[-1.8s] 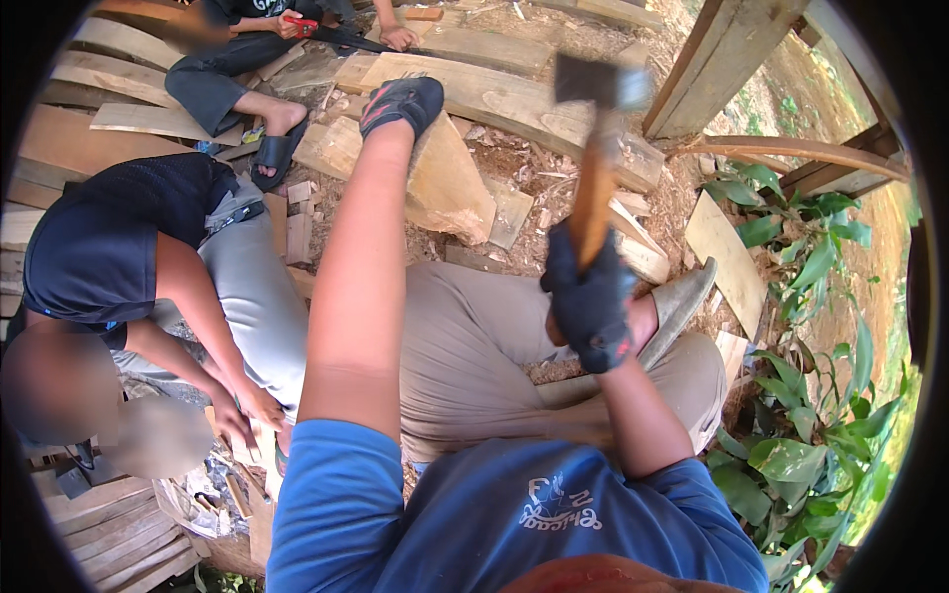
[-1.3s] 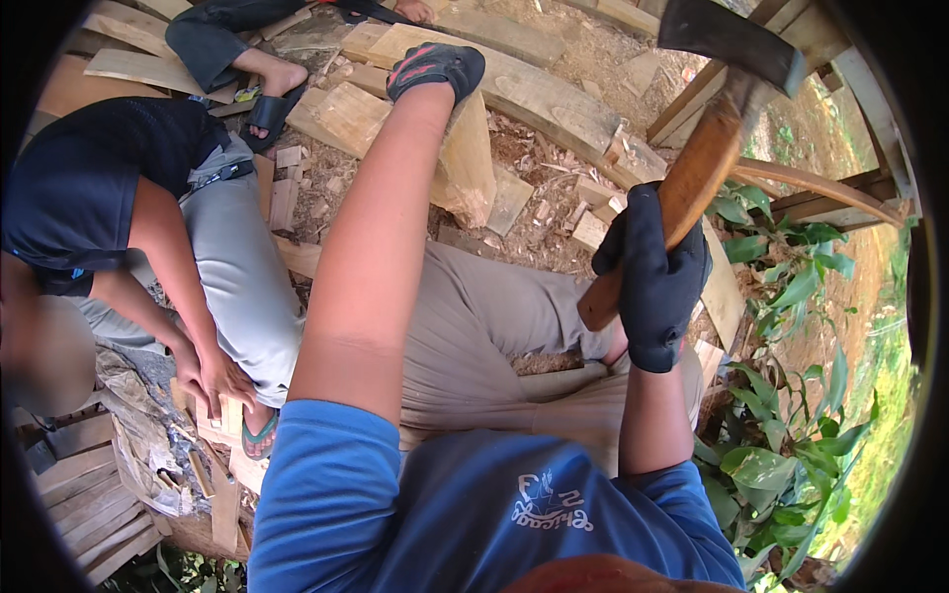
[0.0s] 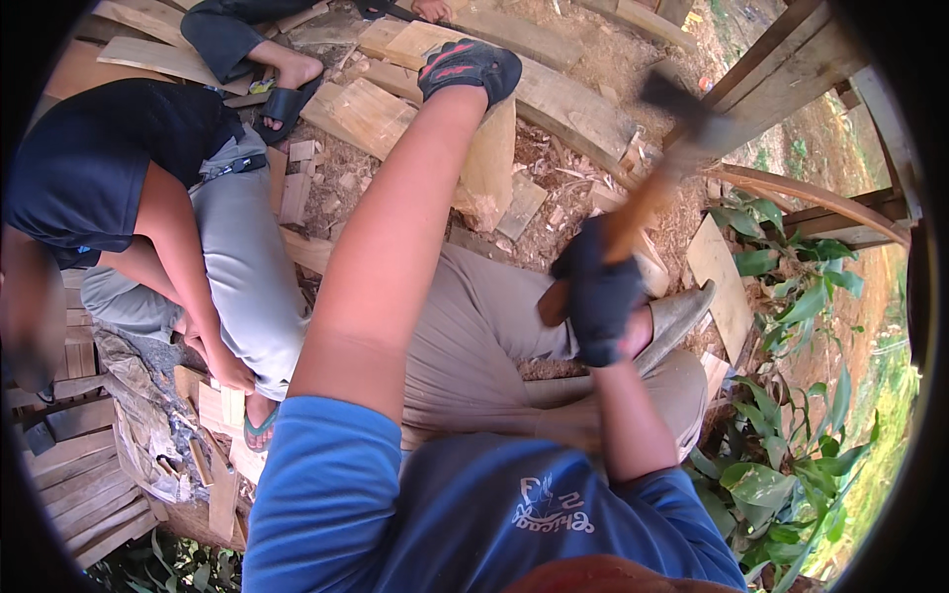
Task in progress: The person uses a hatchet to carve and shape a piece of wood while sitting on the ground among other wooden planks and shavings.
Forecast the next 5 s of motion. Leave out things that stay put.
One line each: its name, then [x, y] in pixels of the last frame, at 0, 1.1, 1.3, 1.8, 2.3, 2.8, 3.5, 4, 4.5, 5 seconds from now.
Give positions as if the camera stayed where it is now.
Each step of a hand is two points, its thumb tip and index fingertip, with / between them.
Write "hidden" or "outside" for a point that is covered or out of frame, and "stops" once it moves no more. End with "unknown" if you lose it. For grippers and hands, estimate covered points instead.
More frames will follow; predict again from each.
hatchet with wooden handle: [641, 200] [710, 175] [533, 242] [658, 201] [726, 196] [678, 190] [690, 191] [608, 195] [567, 205] [543, 219]
tapered wood block: [486, 156] [472, 155] [474, 151] [459, 157] [461, 157] [467, 154] [473, 156] [465, 163] [442, 164] [416, 169]
left hand: [495, 59]/[473, 57] [468, 55]/[447, 54] [472, 52]/[452, 52] [437, 57]/[418, 58] [442, 54]/[422, 57] [455, 53]/[436, 51] [463, 49]/[451, 56] [450, 51]/[439, 58] [423, 61]/[402, 66] [393, 70]/[373, 77]
right hand: [566, 238]/[565, 247] [622, 202]/[613, 224] [529, 258]/[531, 274] [575, 232]/[567, 245] [620, 213]/[615, 226] [610, 227]/[604, 251] [597, 217]/[588, 244] [558, 233]/[560, 256] [540, 244]/[543, 254] [523, 261]/[519, 269]

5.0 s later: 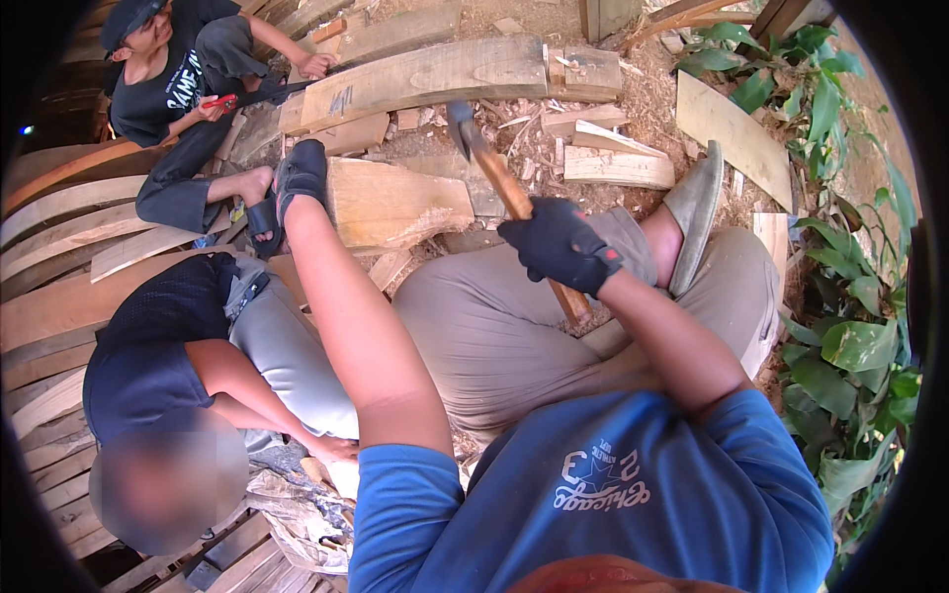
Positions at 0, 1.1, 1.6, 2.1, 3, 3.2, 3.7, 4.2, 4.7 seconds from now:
hatchet with wooden handle: [506, 187] [507, 201] [621, 243] [618, 253] [609, 258] [610, 255] [616, 256] [627, 253] [630, 248]
tapered wood block: [391, 200] [392, 207] [409, 191] [429, 230] [468, 223] [475, 204] [428, 154] [419, 155] [379, 185]
left hand: [314, 140]/[307, 152] [306, 154]/[303, 167] [335, 125]/[332, 134] [438, 153]/[369, 143] [457, 268]/[404, 214] [436, 243]/[422, 174] [360, 106]/[360, 103] [365, 88]/[366, 103] [291, 168]/[311, 174]
right hand: [507, 236]/[511, 244] [505, 240]/[519, 255] [606, 276]/[617, 298] [603, 279]/[607, 297] [594, 281]/[592, 298] [594, 280]/[593, 295] [600, 284]/[600, 297] [620, 280]/[617, 293] [618, 282]/[624, 286]

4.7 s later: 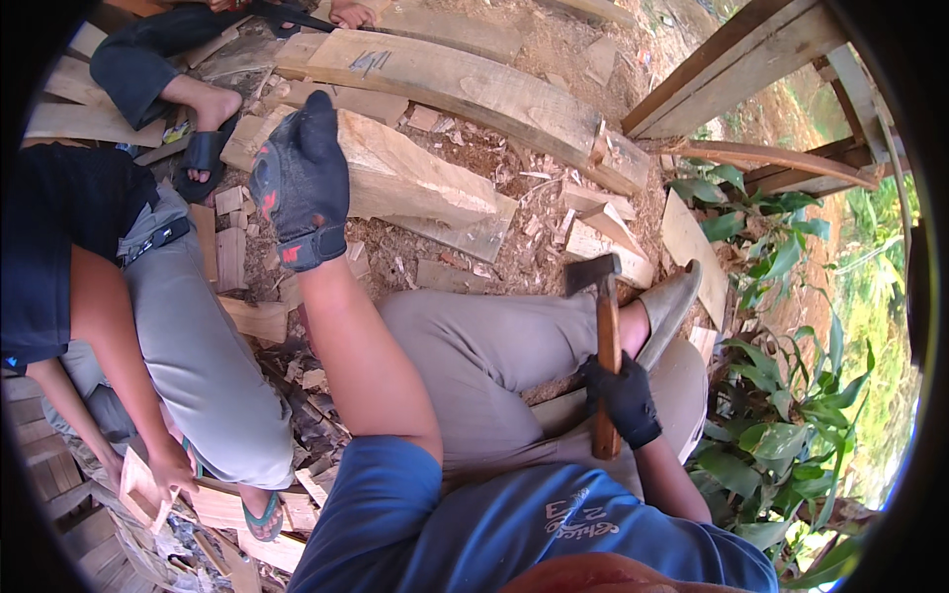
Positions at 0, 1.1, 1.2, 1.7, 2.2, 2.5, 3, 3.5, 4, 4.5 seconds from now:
hatchet with wooden handle: [608, 334] [545, 244] [584, 236] [567, 279] [576, 290] [576, 291] [574, 290] [572, 289] [648, 271] [641, 324]
tapered wood block: [403, 175] [465, 168] [458, 170] [469, 189] [481, 178] [492, 144] [510, 148] [491, 153] [502, 153] [551, 200]
left hand: [319, 94]/[319, 120] [420, 69]/[386, 111] [406, 70]/[377, 115] [487, 133]/[399, 95] [486, 151]/[420, 106] [495, 101]/[414, 66] [533, 119]/[471, 83] [511, 107]/[434, 87] [517, 151]/[456, 102] [568, 195]/[501, 138]
right hand: [590, 363]/[591, 367] [525, 278]/[538, 280] [552, 281]/[560, 289] [550, 311]/[554, 323] [555, 310]/[557, 320] [554, 310]/[556, 320] [556, 307]/[556, 320] [555, 307]/[556, 320] [617, 310]/[619, 316] [622, 356]/[621, 361]

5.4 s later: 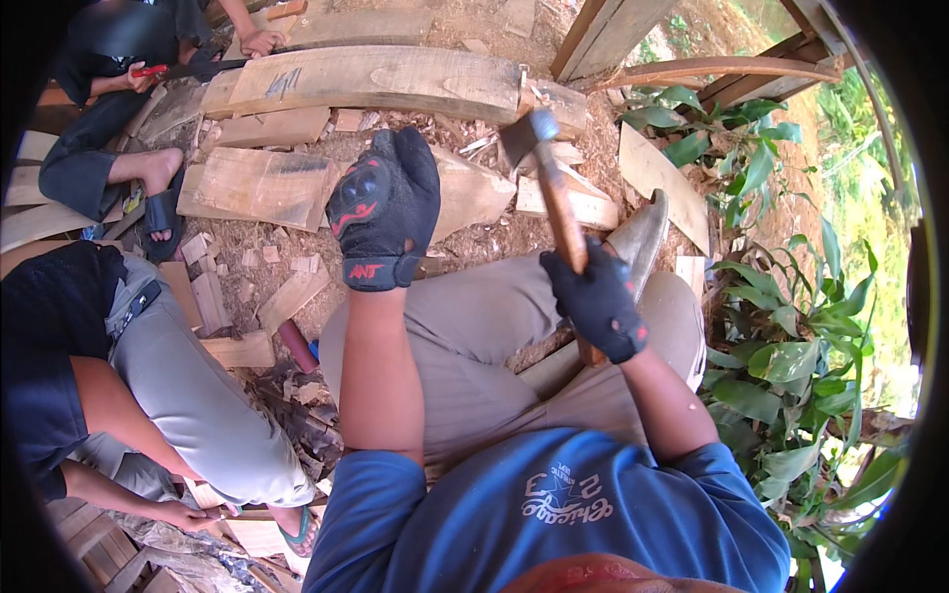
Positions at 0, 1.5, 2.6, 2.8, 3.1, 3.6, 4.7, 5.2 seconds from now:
hatchet with wooden handle: [560, 215] [556, 227] [625, 207] [557, 232] [693, 201] [673, 162] [572, 202] [539, 225]
tapered wood block: [463, 193] [464, 191] [467, 192] [475, 185] [468, 185] [454, 181] [441, 181] [434, 185]
left hand: [411, 135]/[400, 162] [410, 134]/[396, 159] [414, 139]/[406, 160] [414, 133]/[408, 158] [414, 142]/[407, 161] [402, 142]/[396, 163] [392, 133]/[375, 162] [375, 128]/[359, 159]
right hand: [549, 259]/[563, 257] [545, 258]/[557, 264] [562, 251]/[570, 268] [540, 266]/[550, 280] [591, 230]/[590, 253] [602, 203]/[605, 232] [557, 249]/[566, 265] [532, 260]/[542, 272]

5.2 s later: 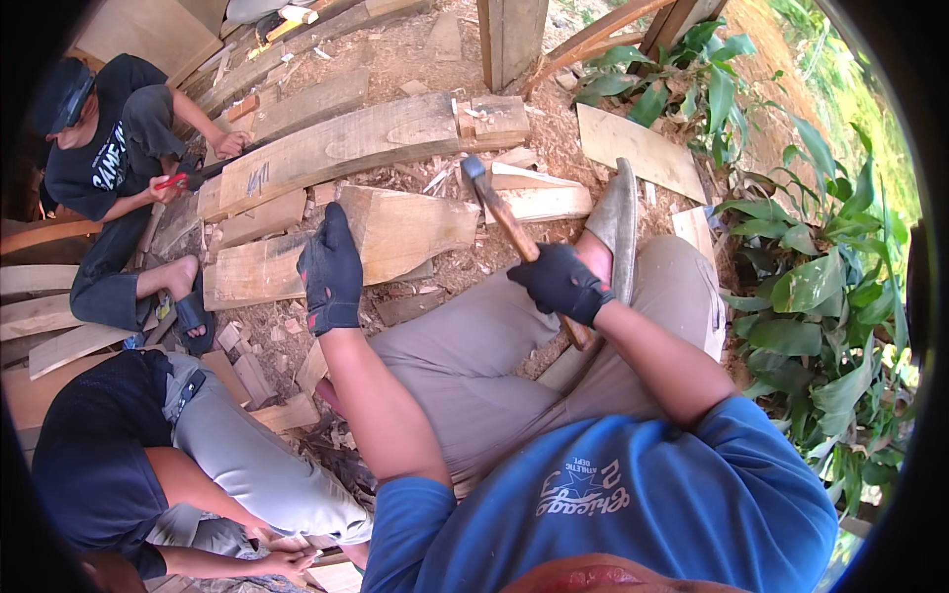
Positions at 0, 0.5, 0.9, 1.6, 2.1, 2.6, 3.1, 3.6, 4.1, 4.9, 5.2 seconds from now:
hatchet with wooden handle: [513, 234] [549, 239] [568, 258] [557, 251] [543, 266] [557, 203] [589, 149] [547, 225] [520, 240] [555, 210] [562, 220]
pale rectangular wood offcut: [543, 203] [543, 203] [533, 198] [542, 167] [536, 177] stops
thin wedge-shaped wood offcut: [531, 176] [531, 176] [521, 168] [530, 155] stops
left hand: [333, 200]/[337, 227] [343, 200]/[338, 217] [400, 219]/[359, 207] [388, 219]/[348, 207] [390, 215]/[354, 206] [393, 221]/[352, 207] [390, 218]/[348, 204] [401, 223]/[346, 203] [409, 216]/[356, 196] [402, 221]/[353, 200] [397, 248]/[346, 205]
right hand: [514, 269]/[531, 277] [546, 283]/[564, 296] [564, 291]/[575, 308] [555, 295]/[564, 298] [557, 317]/[570, 317] [541, 280]/[554, 281] [551, 259]/[561, 267] [548, 289]/[560, 301] [529, 301]/[544, 310] [550, 283]/[562, 291] [541, 296]/[553, 308]

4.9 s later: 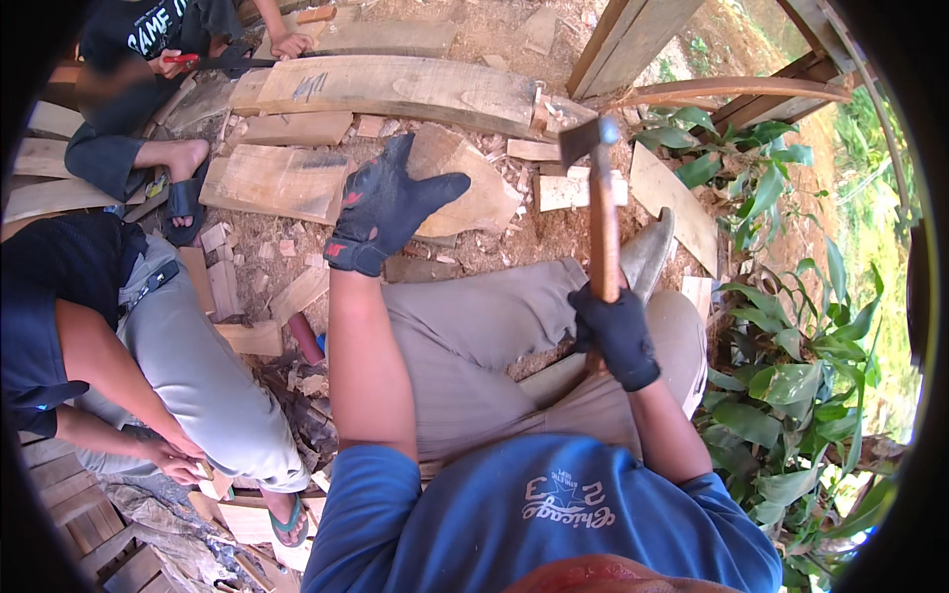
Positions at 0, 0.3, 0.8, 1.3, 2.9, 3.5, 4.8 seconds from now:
hatchet with wooden handle: [602, 230] [603, 242] [536, 270] [521, 272] [579, 286] [564, 283] [589, 263]
tapered wood block: [463, 181] [461, 192] [442, 207] [412, 204] [523, 221] [522, 223] [506, 220]
left hand: [459, 182]/[410, 142] [444, 207]/[402, 144] [402, 233]/[372, 159] [356, 171]/[336, 154] [499, 163]/[472, 185] [499, 165]/[477, 188] [475, 152]/[452, 178]
right hand: [572, 295]/[580, 307] [559, 305]/[564, 320] [523, 330]/[527, 343] [515, 327]/[517, 334] [575, 338]/[583, 344] [570, 337]/[581, 340] [579, 336]/[584, 343]

